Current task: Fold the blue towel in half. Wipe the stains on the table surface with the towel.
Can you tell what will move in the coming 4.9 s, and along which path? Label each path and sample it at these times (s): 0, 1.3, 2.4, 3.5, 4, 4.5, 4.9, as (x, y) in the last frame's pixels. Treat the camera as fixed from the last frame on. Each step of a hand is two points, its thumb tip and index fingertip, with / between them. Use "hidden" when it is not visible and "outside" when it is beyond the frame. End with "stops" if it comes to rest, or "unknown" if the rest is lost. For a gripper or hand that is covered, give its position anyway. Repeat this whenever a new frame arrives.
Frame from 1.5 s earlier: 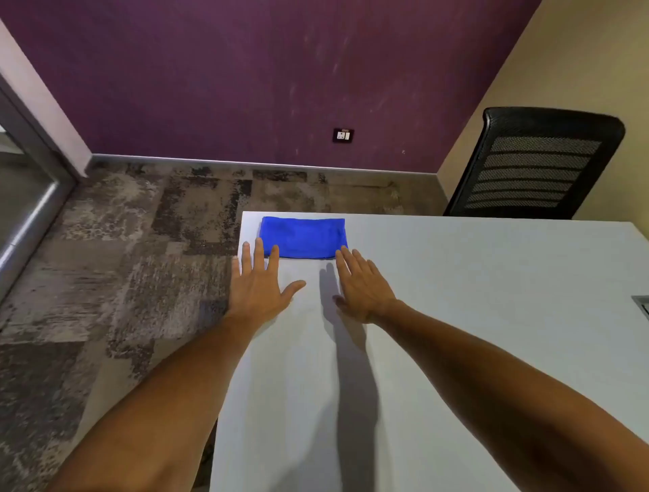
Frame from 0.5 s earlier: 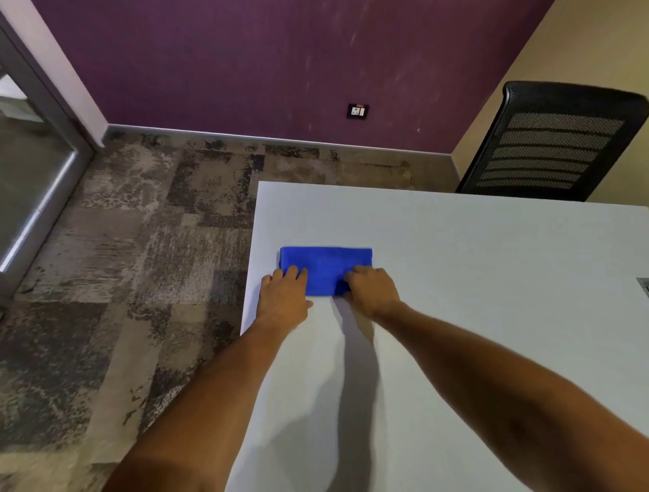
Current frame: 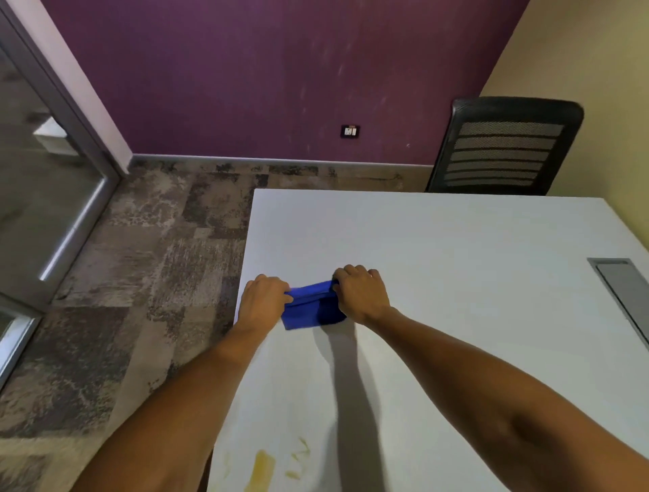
blue towel: (312, 305) outside outside outside outside outside outside
left hand: (283, 295)/(282, 305) outside outside outside outside outside outside
right hand: (341, 285)/(339, 285) outside outside outside outside outside/(444, 463) outside/(447, 463)

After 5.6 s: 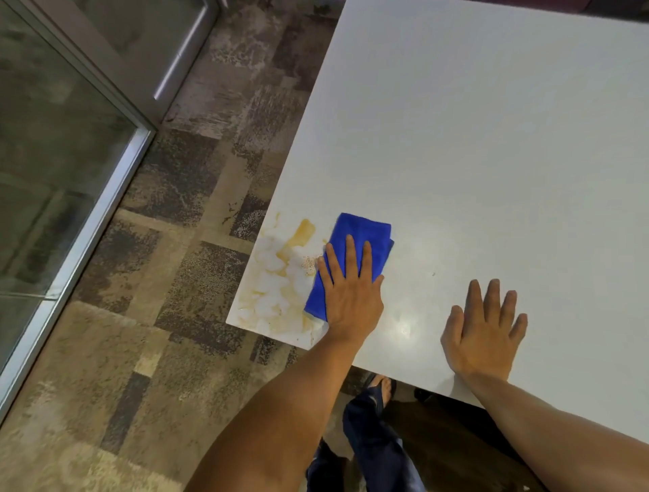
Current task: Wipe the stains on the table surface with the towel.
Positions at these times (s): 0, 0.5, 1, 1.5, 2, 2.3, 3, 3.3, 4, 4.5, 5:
blue towel: (350, 264) (322, 244) (328, 247) (306, 234) (292, 263) (295, 263) (291, 264) (297, 269) (305, 275) (333, 293) (345, 293)
left hand: (377, 275)/(357, 242) (353, 243)/(324, 221) (347, 259)/(337, 220) (326, 233)/(302, 204) (310, 255)/(269, 234) (303, 280)/(319, 252) (308, 291)/(314, 257) (302, 279)/(306, 254) (327, 309)/(306, 274) (361, 328)/(337, 289) (352, 335)/(354, 291)

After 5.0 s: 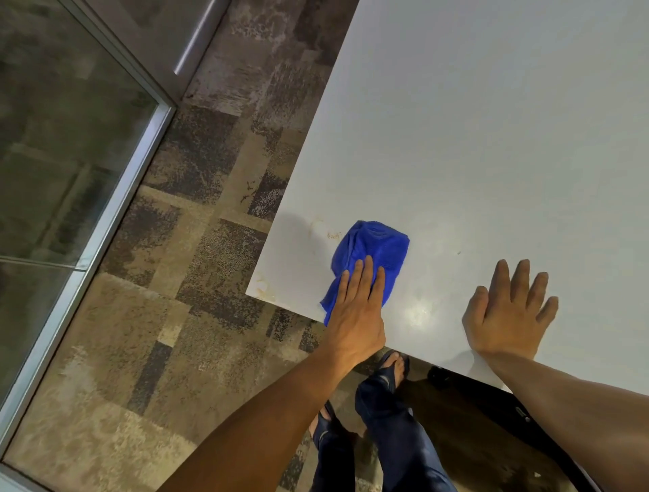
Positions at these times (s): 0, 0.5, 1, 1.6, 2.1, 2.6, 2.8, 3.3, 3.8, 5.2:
blue towel: (365, 269) (356, 256) (371, 247) (319, 206) (327, 232) (335, 279) (334, 279) (317, 216) (323, 262) (316, 284)
left hand: (371, 311)/(375, 267) (359, 283)/(363, 243) (338, 240)/(350, 211) (325, 228)/(335, 189) (335, 254)/(343, 222) (336, 298)/(354, 272) (347, 284)/(350, 265) (334, 230)/(337, 200) (336, 277)/(350, 247) (335, 298)/(341, 266)

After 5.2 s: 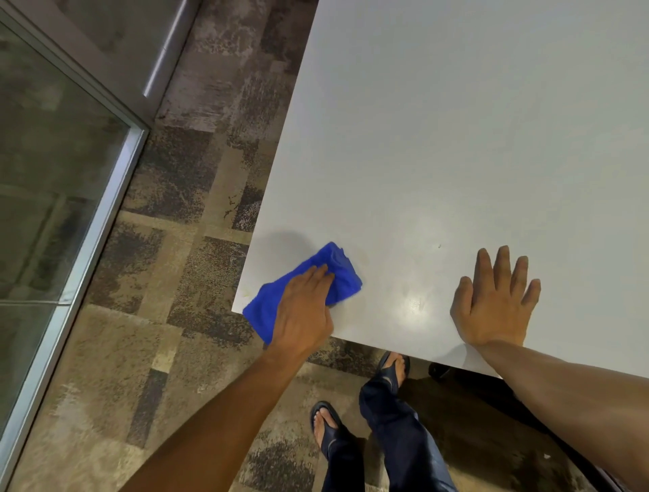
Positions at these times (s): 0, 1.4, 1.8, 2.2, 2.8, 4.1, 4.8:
blue towel: (302, 293) (370, 322) (359, 321) (306, 311) (272, 305) (272, 237) (336, 238)
left hand: (323, 304)/(325, 272) (385, 362)/(405, 339) (397, 327)/(371, 291) (351, 346)/(320, 282) (293, 351)/(295, 280) (251, 249)/(259, 212) (328, 245)/(332, 222)

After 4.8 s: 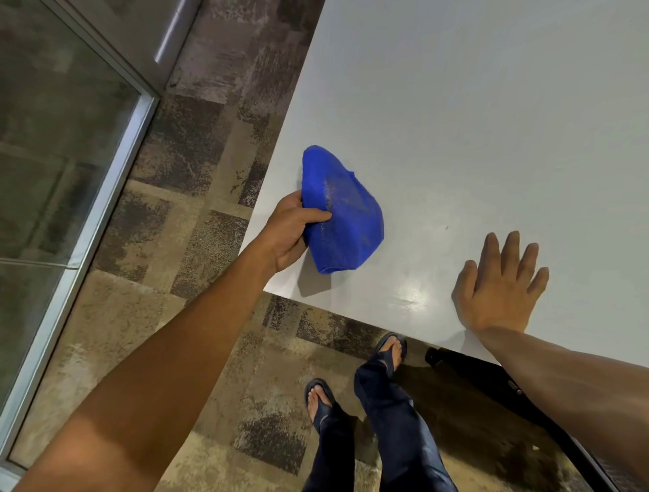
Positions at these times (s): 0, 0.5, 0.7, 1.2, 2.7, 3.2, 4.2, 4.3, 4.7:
blue towel: (339, 211) (364, 271) (356, 271) (333, 281) (341, 220) (285, 172) (351, 298) (332, 293) (275, 262)
left hand: (330, 218)/(335, 194) (340, 266)/(371, 277) (360, 301)/(368, 299) (327, 307)/(358, 285) (335, 247)/(364, 217) (291, 186)/(292, 153) (330, 345)/(361, 317) (314, 341)/(344, 311) (269, 297)/(289, 267)

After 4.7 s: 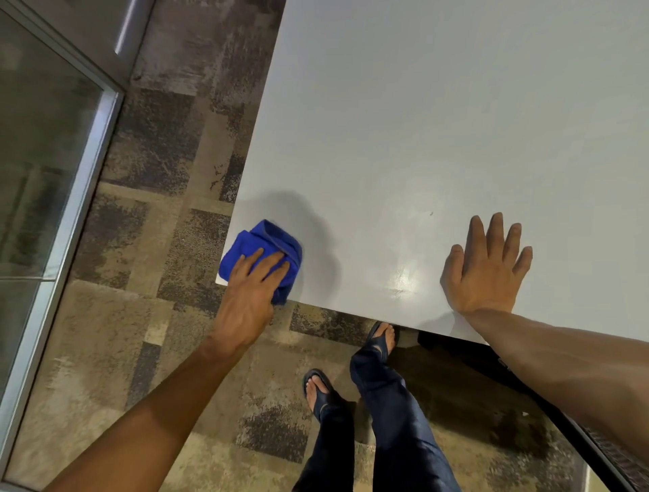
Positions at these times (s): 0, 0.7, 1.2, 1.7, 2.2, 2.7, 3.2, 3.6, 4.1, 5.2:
blue towel: (261, 261) (350, 238) (277, 151) (365, 242) (400, 282) (397, 180) (402, 233) (317, 159) (269, 193) (233, 341)
left hand: (258, 298)/(276, 265) (341, 271)/(375, 243) (290, 181)/(302, 144) (370, 284)/(401, 252) (396, 317)/(426, 282) (408, 213)/(426, 176) (402, 268)/(429, 239) (328, 174)/(336, 151) (279, 215)/(285, 180) (200, 327)/(216, 310)
right hand: (462, 252)/(483, 224) (463, 252)/(483, 224) (463, 253)/(483, 224) (463, 252)/(484, 225) (467, 251)/(483, 224) (466, 251)/(483, 224) (465, 251)/(482, 224) (464, 252)/(481, 225) (464, 251)/(480, 224) (342, 282)/(342, 247)

